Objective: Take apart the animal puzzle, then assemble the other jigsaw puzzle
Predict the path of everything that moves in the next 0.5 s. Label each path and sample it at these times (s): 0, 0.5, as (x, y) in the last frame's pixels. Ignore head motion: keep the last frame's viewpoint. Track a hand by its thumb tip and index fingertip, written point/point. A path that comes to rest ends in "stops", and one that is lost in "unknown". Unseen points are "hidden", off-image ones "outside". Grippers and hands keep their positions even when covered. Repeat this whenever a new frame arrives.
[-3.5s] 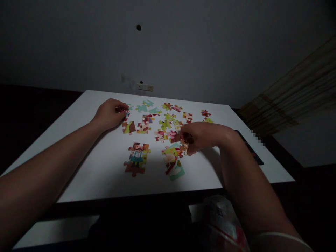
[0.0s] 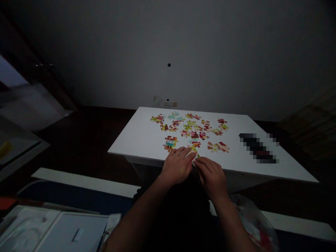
right hand: (199, 169)/(194, 163) (199, 162)/(193, 157)

